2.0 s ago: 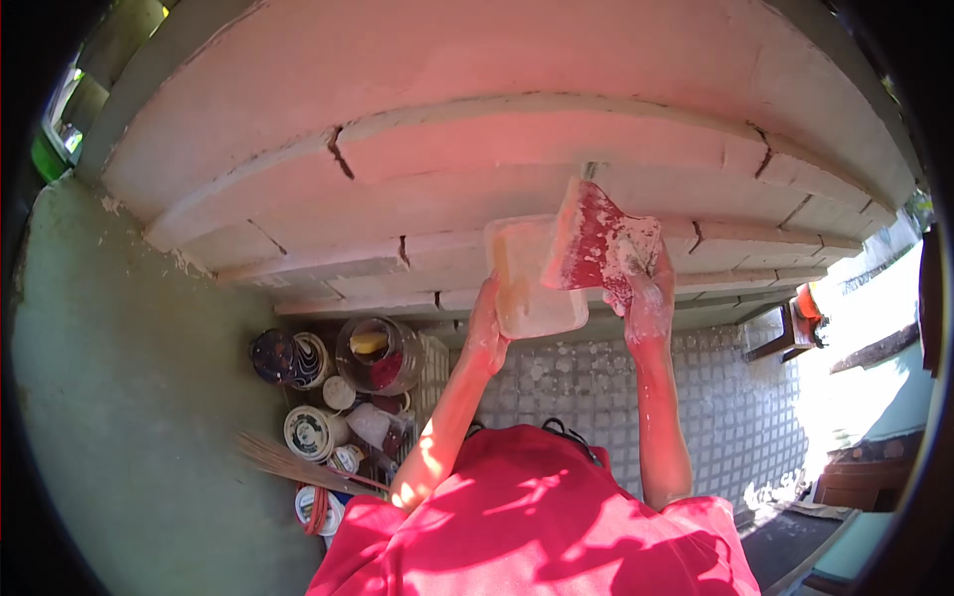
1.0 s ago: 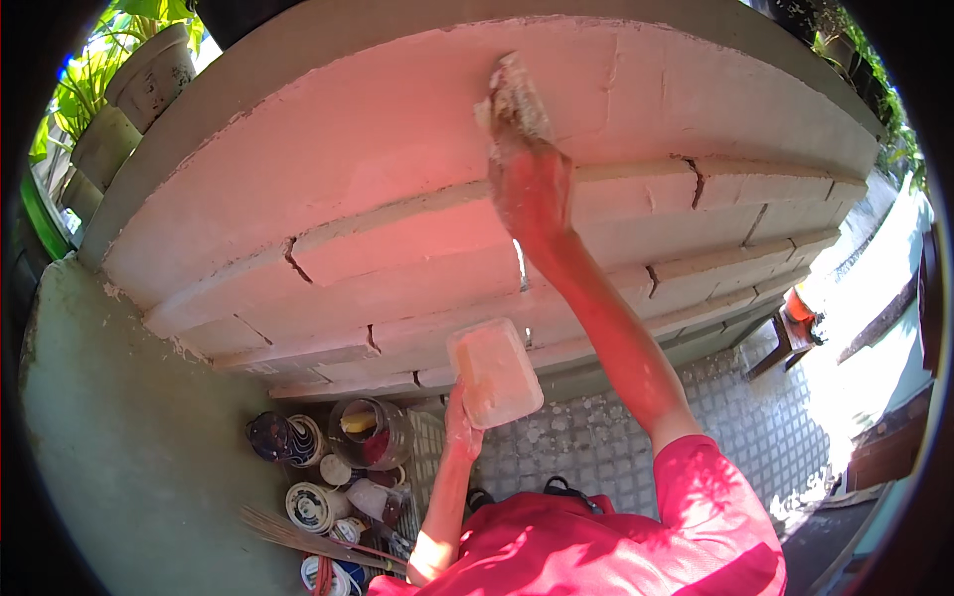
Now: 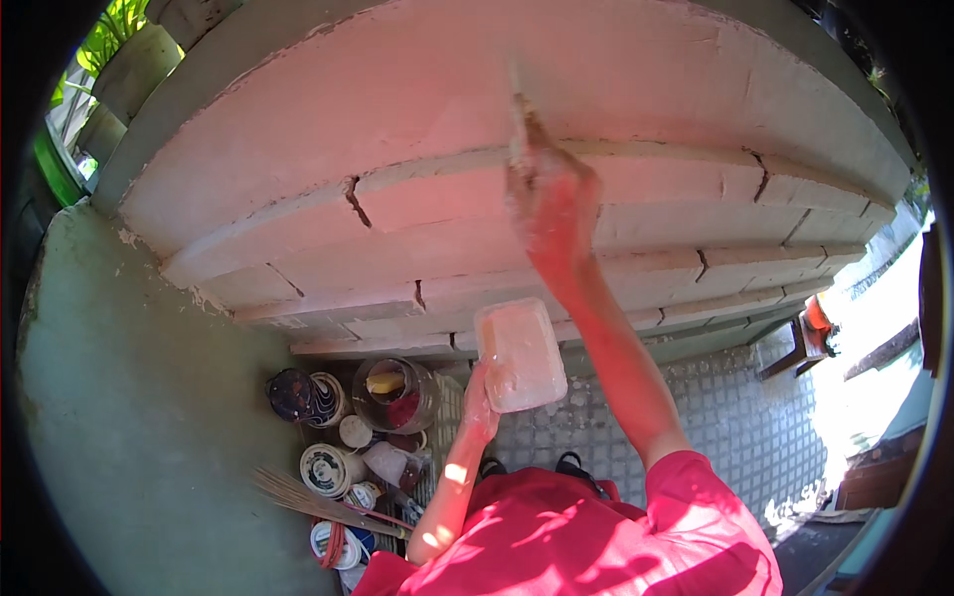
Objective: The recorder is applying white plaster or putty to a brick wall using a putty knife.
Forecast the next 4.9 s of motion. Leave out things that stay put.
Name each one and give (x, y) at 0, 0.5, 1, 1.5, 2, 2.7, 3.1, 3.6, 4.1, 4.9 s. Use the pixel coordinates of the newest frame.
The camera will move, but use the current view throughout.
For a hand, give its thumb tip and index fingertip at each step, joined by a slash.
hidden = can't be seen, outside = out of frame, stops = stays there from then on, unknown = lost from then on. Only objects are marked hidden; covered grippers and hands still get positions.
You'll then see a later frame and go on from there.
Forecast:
red plaster-covered putty knife: (520, 116) (462, 142) (488, 135) (489, 139) (486, 162) (399, 138) (365, 125) (427, 102) (576, 95) (493, 51)
rectangular plastic tub of putty: (520, 355) (489, 361) (497, 356) (493, 355) (494, 357) (471, 370) (469, 368) (472, 364) (462, 367) (472, 362)
left hand: (479, 361)/(498, 354) (448, 365)/(470, 357) (456, 357)/(478, 352) (452, 357)/(475, 352) (452, 361)/(474, 355) (429, 376)/(451, 368) (428, 373)/(451, 365) (431, 368)/(455, 361) (421, 372)/(443, 364) (430, 365)/(453, 358)
right hand: (518, 155)/(521, 107) (489, 177)/(472, 152) (525, 165)/(496, 138) (526, 163)/(502, 133) (522, 184)/(496, 161) (425, 177)/(406, 141) (407, 161)/(388, 127) (435, 149)/(425, 113) (564, 130)/(580, 105) (488, 97)/(491, 70)

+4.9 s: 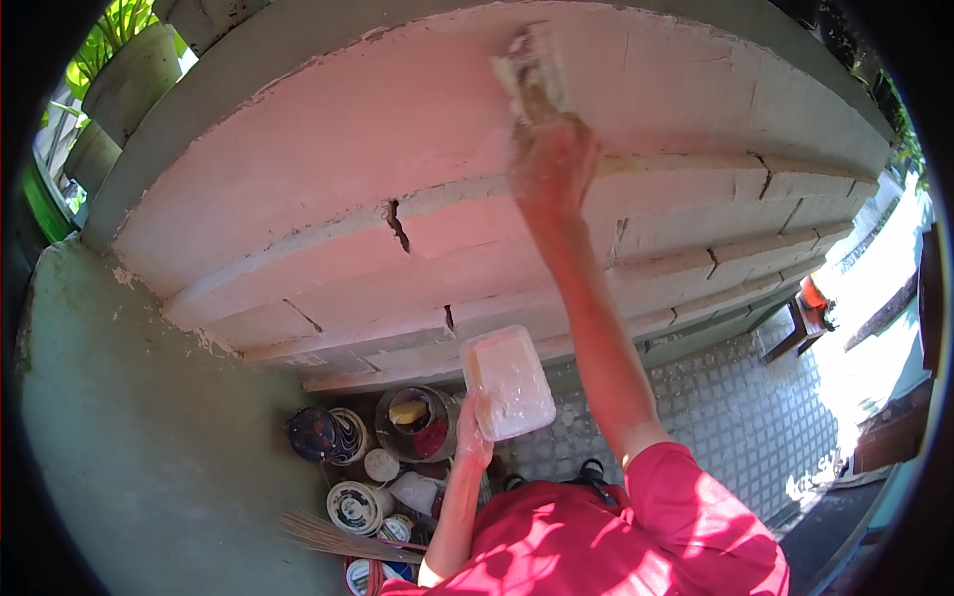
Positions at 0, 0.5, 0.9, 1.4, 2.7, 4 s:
red plaster-covered putty knife: (531, 73) (648, 69) (661, 104) (593, 117) (660, 347) (757, 245)
rectangular plastic tub of putty: (507, 383) (511, 380) (530, 368) (570, 356) (647, 352) (690, 322)
left hand: (466, 392)/(486, 381) (473, 389)/(492, 378) (492, 379)/(508, 366) (534, 367)/(545, 356) (617, 354)/(622, 346) (667, 317)/(668, 315)
right hand: (528, 118)/(529, 92) (640, 104)/(649, 86) (658, 126)/(665, 95) (610, 167)/(610, 132) (674, 350)/(664, 330) (775, 258)/(763, 241)

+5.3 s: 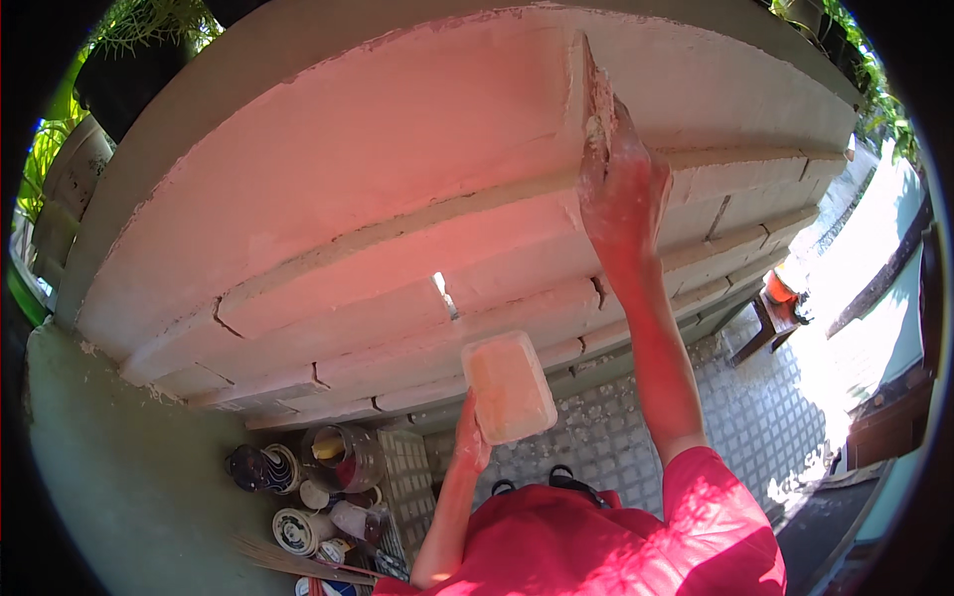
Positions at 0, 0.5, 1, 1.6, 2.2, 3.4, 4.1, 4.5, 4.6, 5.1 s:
red plaster-covered putty knife: (595, 97) (553, 100) (487, 90) (545, 83) (559, 118) (518, 118) (552, 79) (640, 78) (584, 72) (545, 92)
rectangular plastic tub of putty: (508, 387) (494, 390) (495, 391) (497, 391) (494, 395) (487, 399) (492, 396) stops
right hand: (582, 143)/(587, 97) (544, 148)/(541, 100) (508, 158)/(495, 97) (534, 143)/(532, 106) (553, 174)/(559, 133) (507, 188)/(508, 138) (582, 109)/(583, 101) (631, 102)/(636, 85) (585, 107)/(586, 90) (535, 133)/(530, 106)

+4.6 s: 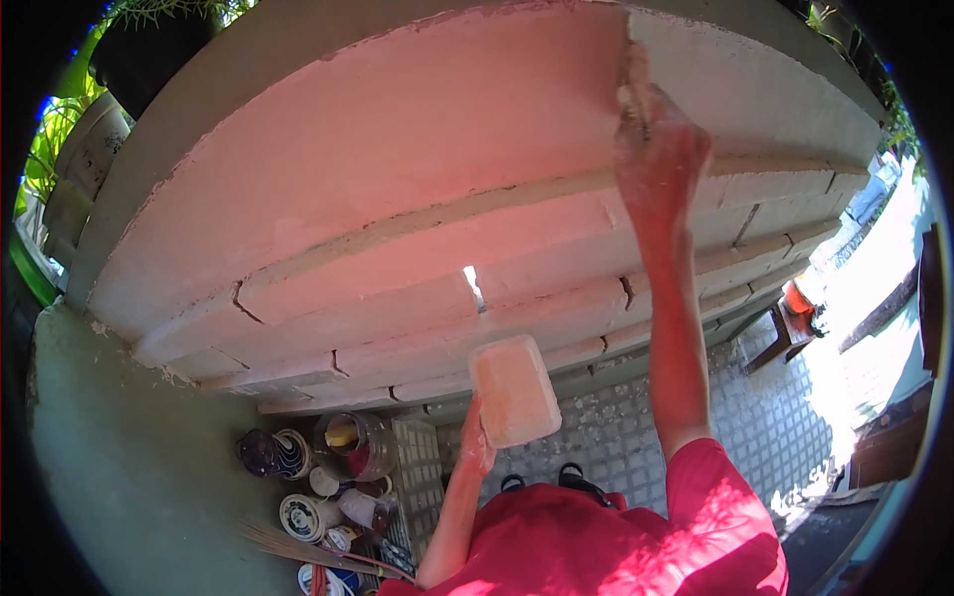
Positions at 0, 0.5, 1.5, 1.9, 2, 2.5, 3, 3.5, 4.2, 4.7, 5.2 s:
red plaster-covered putty knife: (632, 72) (596, 89) (419, 153) (549, 124) (480, 142) (517, 132) (524, 148) (420, 219) (547, 378) (580, 370) (604, 364)
rectangular plastic tub of putty: (515, 391) (515, 390) (515, 391) (512, 390) (512, 390) (504, 393) (496, 396) (489, 395) (538, 379) (576, 369) (594, 368)
right hand: (632, 107)/(633, 89) (585, 130)/(580, 101) (447, 210)/(441, 173) (539, 183)/(545, 142) (477, 204)/(474, 163) (510, 192)/(514, 160) (499, 199)/(500, 176) (431, 264)/(430, 241) (557, 382)/(559, 353) (593, 373)/(594, 343) (621, 365)/(613, 339)

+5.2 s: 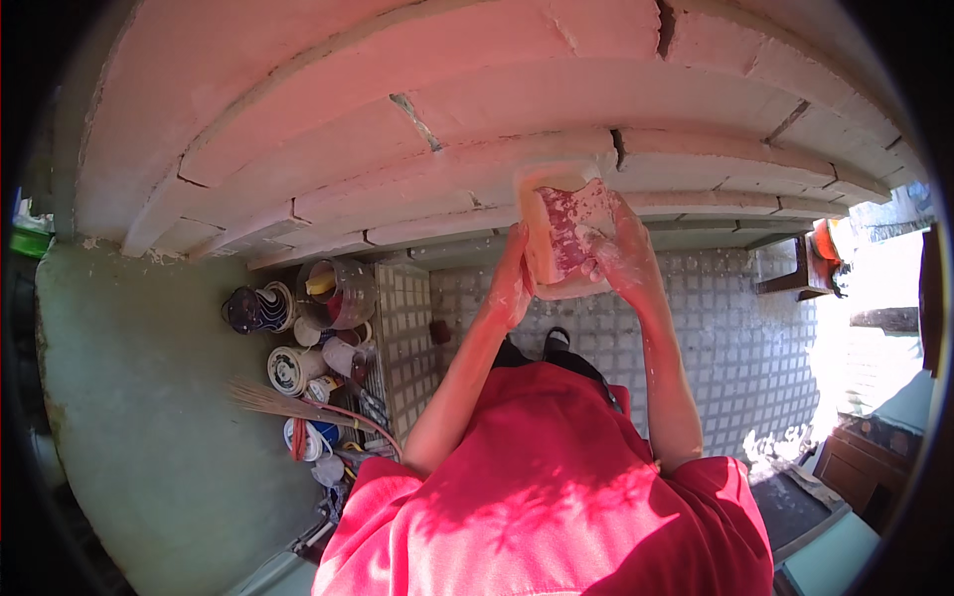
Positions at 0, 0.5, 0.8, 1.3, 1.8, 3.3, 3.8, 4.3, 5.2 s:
red plaster-covered putty knife: (571, 226) (582, 242) (592, 233) (608, 219) outside outside outside hidden outside
rectangular plastic tub of putty: (563, 229) (573, 242) (566, 237) (557, 236) (557, 210) (552, 233) (542, 236) (533, 235) (528, 234)
left hand: (517, 225)/(541, 216) (529, 234)/(554, 226) (519, 231)/(543, 225) (507, 222)/(533, 215) (500, 201)/(532, 194) (500, 232)/(525, 221) (490, 238)/(515, 225) (482, 236)/(509, 225) (477, 235)/(503, 223)
right hand: (591, 233)/(589, 198) (596, 243)/(593, 212) (617, 239)/(616, 209) (631, 241)/(641, 200) outside outside outside outside outside

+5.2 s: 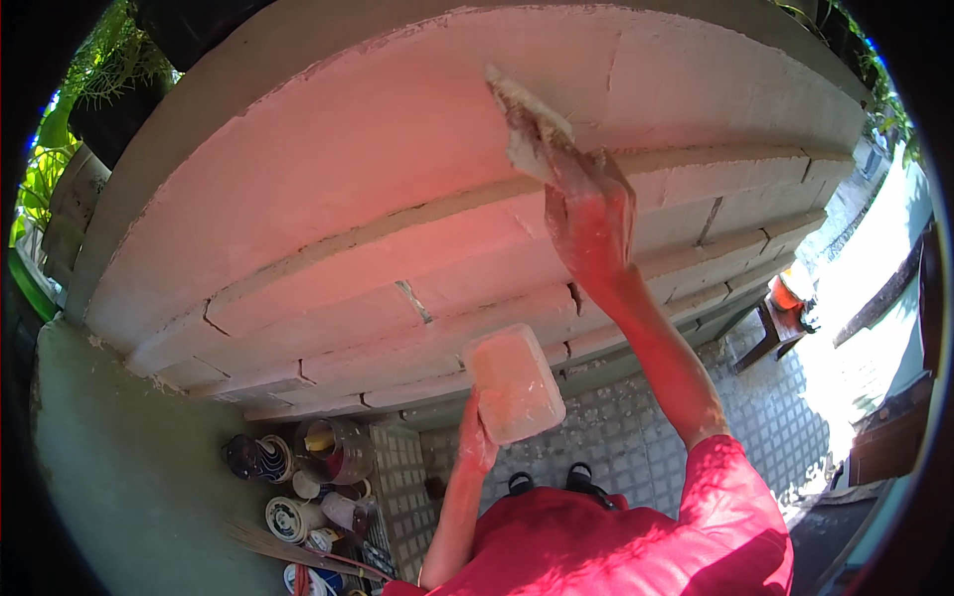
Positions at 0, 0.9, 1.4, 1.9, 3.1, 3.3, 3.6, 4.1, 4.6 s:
red plaster-covered putty knife: (529, 124) (569, 103) (579, 108) (617, 101) (606, 74) (583, 61) (367, 122) (422, 89) (666, 108)
rectangular plastic tub of putty: (514, 384) (515, 382) (509, 383) (505, 388) (512, 400) (501, 403) (492, 396) (485, 401) (480, 397)
left hand: (472, 391)/(492, 378) (470, 387)/(490, 375) (466, 387)/(488, 377) (465, 394)/(486, 382) (469, 406)/(492, 396) (460, 408)/(482, 399) (449, 404)/(473, 393) (443, 410)/(465, 398) (440, 405)/(463, 388)
right hand: (554, 175)/(542, 134) (560, 163)/(565, 132) (568, 169)/(571, 135) (583, 152)/(586, 125) (600, 131)/(598, 114) (580, 107)/(584, 103) (400, 177)/(398, 162) (427, 155)/(429, 138) (646, 149)/(645, 130)

